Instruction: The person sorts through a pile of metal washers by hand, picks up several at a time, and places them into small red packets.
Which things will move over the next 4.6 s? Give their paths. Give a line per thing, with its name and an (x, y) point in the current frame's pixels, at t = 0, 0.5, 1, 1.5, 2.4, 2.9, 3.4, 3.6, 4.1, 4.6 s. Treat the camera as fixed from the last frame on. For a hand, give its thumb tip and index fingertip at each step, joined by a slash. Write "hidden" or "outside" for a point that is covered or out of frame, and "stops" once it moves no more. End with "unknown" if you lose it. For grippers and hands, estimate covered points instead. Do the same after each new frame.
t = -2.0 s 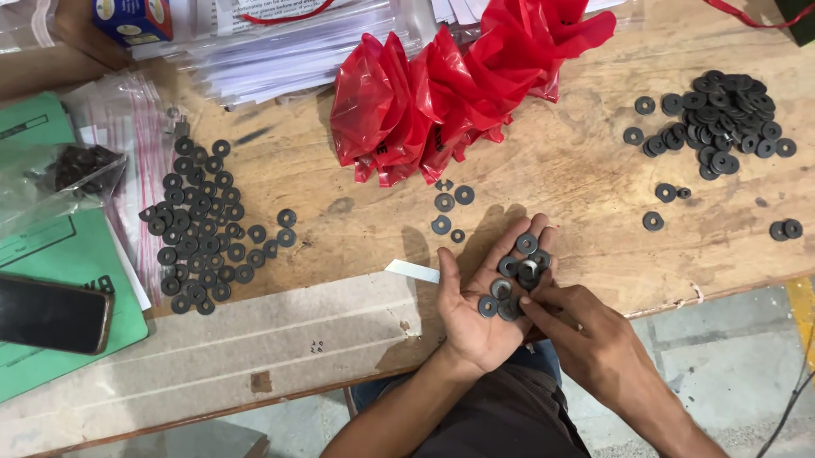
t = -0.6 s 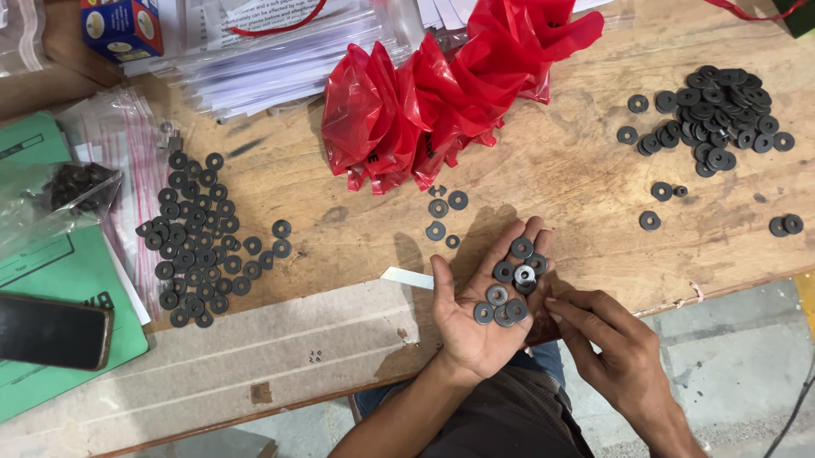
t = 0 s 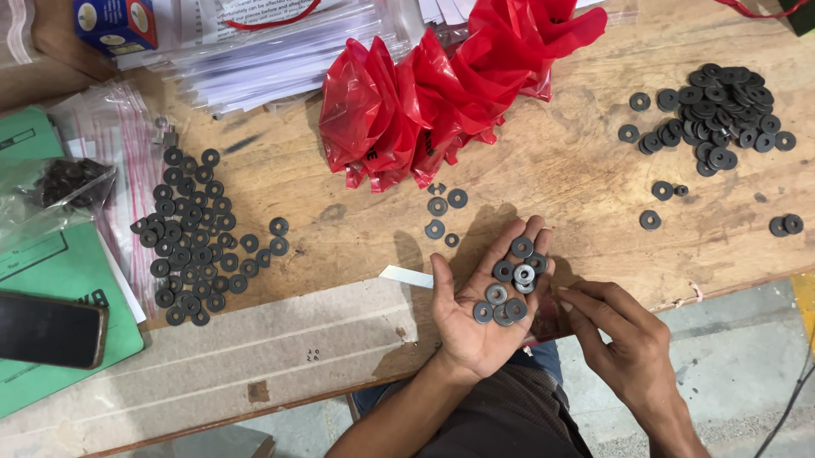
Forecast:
dark metal washer: (722, 158) (722, 158) (722, 158) (720, 147) (561, 271) hidden hidden hidden hidden hidden
right hand: (569, 313)/(565, 290) (569, 311)/(566, 288) (693, 241)/(695, 217) (711, 162)/(742, 155) (558, 300)/(562, 247) (528, 336)/(531, 273) (719, 225)/(733, 201) (782, 182)/(797, 154) (747, 168)/(752, 146) (752, 174)/(746, 157)

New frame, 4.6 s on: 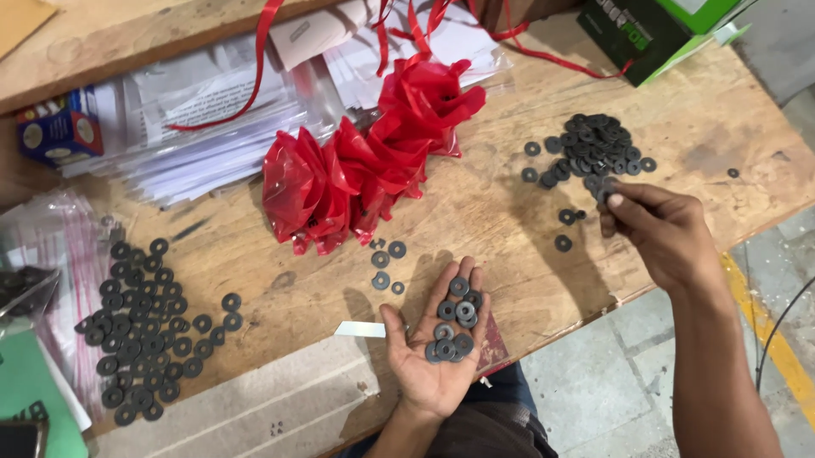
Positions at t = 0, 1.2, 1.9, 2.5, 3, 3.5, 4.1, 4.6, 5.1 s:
pinch of dark metal washers: hidden (576, 195) (593, 183) (557, 227) hidden hidden hidden hidden hidden
dark metal washer: hidden hidden hidden (595, 189) (595, 189) (595, 189) (577, 194) (487, 280) hidden
left hand: (378, 305)/(454, 265) (380, 300)/(451, 260) (378, 297)/(453, 260) (382, 297)/(454, 260) (391, 295)/(461, 260) (385, 294)/(458, 258) (383, 294)/(455, 257) (385, 295)/(454, 257) (392, 294)/(464, 260)
right hand: (616, 200)/(610, 188) (510, 336)/(503, 320) (603, 186)/(609, 172) (577, 219)/(568, 231) (518, 273)/(510, 255) (614, 197)/(617, 177) (594, 193)/(589, 194) (509, 265)/(506, 271) (621, 196)/(627, 184)

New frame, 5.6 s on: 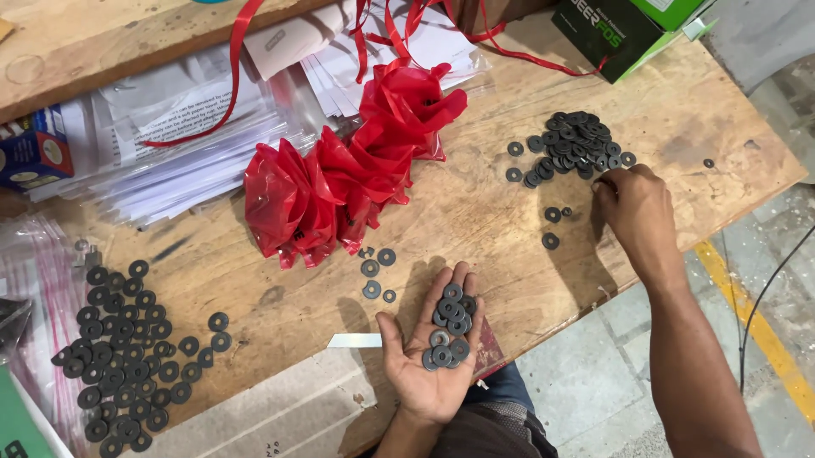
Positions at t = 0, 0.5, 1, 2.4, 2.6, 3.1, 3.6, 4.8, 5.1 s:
dark metal washer: hidden hidden hidden (538, 171) (538, 171) (550, 196) (501, 278) hidden hidden
dark metal washer: hidden hidden hidden hidden hidden hidden hidden (539, 153) (541, 189)
right hand: (600, 187)/(603, 181) (594, 206)/(588, 200) (496, 285)/(495, 270) (552, 182)/(540, 157) (552, 176)/(539, 157) (567, 197)/(558, 193) (520, 277)/(511, 274) (549, 158)/(547, 149) (559, 183)/(552, 186)

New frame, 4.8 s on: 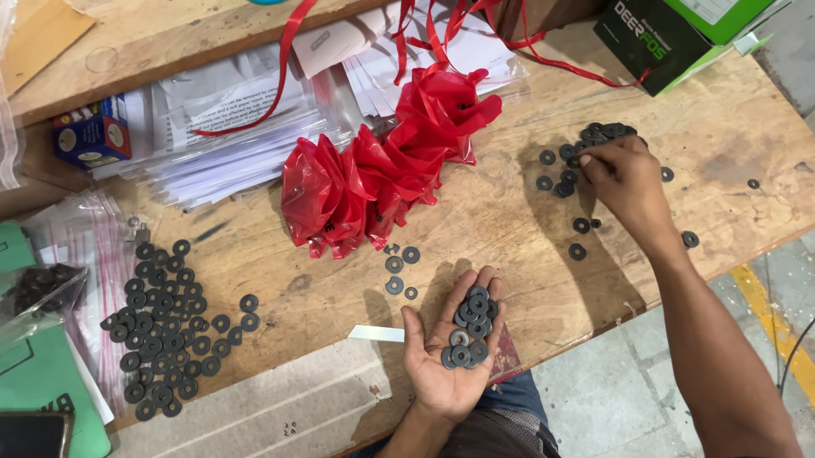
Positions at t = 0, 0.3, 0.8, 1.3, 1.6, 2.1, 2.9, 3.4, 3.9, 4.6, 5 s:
handful of dark metal washers: (470, 328) (472, 327) (471, 328) (493, 315) (495, 324) (478, 327) (447, 334) (441, 327) (447, 312) (442, 310) (440, 301)
small bunch of dark metal washers: hidden hidden hidden hidden hidden hidden (486, 304) (500, 285) (513, 268) (529, 280) (524, 283)
dark metal washer: (576, 160) (576, 196) hidden hidden hidden hidden hidden hidden hidden hidden hidden
left hand: (400, 308)/(471, 274) (403, 305)/(473, 271) (432, 296)/(472, 274) (471, 270)/(496, 297) (481, 282)/(501, 287) (486, 288)/(494, 275) (404, 295)/(437, 262) (402, 293)/(444, 255) (430, 294)/(437, 251) (432, 314)/(435, 253) (456, 310)/(439, 252)
right hand: (585, 166)/(585, 156) (595, 191)/(588, 194) (515, 293)/(509, 270) (502, 275)/(485, 284) (493, 280)/(487, 291) (468, 291)/(460, 286) (481, 241)/(462, 254) (489, 226)/(468, 237) (521, 210)/(512, 215) (539, 221)/(532, 229) (533, 226)/(525, 232)

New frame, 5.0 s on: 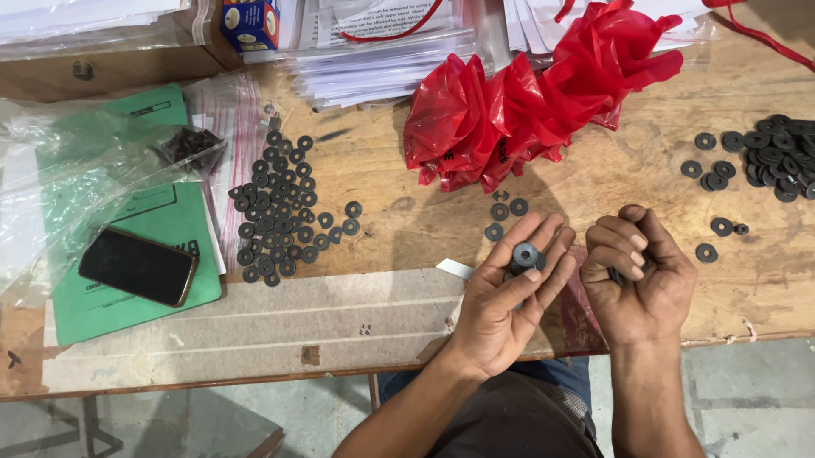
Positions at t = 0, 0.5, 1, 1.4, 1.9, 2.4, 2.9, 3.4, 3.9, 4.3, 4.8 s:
handful of dark metal washers: (523, 263) (517, 268) (513, 264) (511, 265) (510, 264) (513, 267) (523, 288) hidden hidden hidden (511, 286)
small bunch of dark metal washers: (620, 272) (622, 270) (621, 273) (620, 275) (621, 275) (624, 275) (600, 268) (594, 262) (591, 263) (594, 262) (601, 264)
left hand: (538, 276)/(537, 213) (518, 278)/(528, 209) (525, 274)/(523, 212) (480, 257)/(520, 207) (474, 261)/(519, 206) (479, 271)/(520, 207) (510, 255)/(544, 240) (524, 267)/(533, 263) (588, 281)/(563, 268) (545, 280)/(544, 279) (501, 261)/(511, 269)

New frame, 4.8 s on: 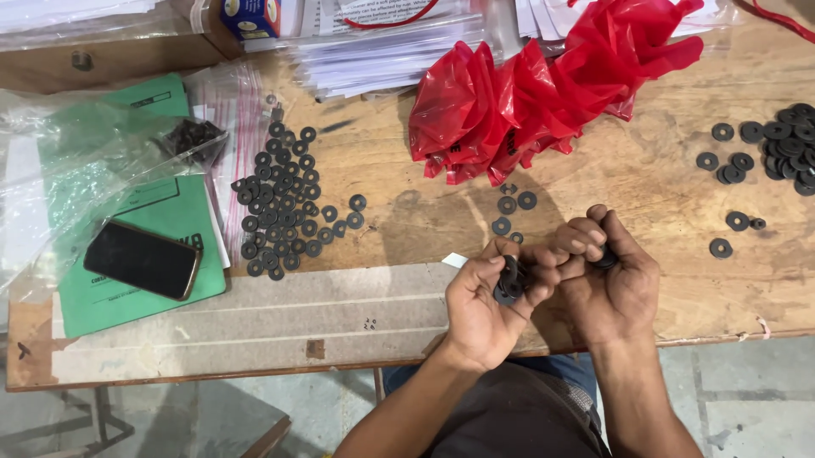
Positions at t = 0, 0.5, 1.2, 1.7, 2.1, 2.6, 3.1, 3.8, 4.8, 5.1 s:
handful of dark metal washers: (509, 280) hidden hidden (481, 287) (480, 286) (480, 284) hidden hidden hidden hidden
small bunch of dark metal washers: (602, 257) (583, 247) (565, 262) (567, 256) (558, 267) stops
left hand: (500, 254)/(510, 262) (506, 270)/(518, 268) (567, 269)/(552, 242) (478, 265)/(500, 267) (542, 264)/(554, 223) (490, 248)/(500, 265) (569, 276)/(562, 238) (547, 267)/(531, 255) (556, 279)/(546, 250) (527, 268)/(517, 266)
right hand: (614, 214)/(601, 216) (626, 210)/(585, 201) (615, 218)/(539, 205) (600, 220)/(545, 207) (574, 226)/(524, 214) (585, 220)/(526, 211) (577, 222)/(522, 212) (575, 225)/(521, 217) (569, 227)/(517, 222) (574, 224)/(520, 215)

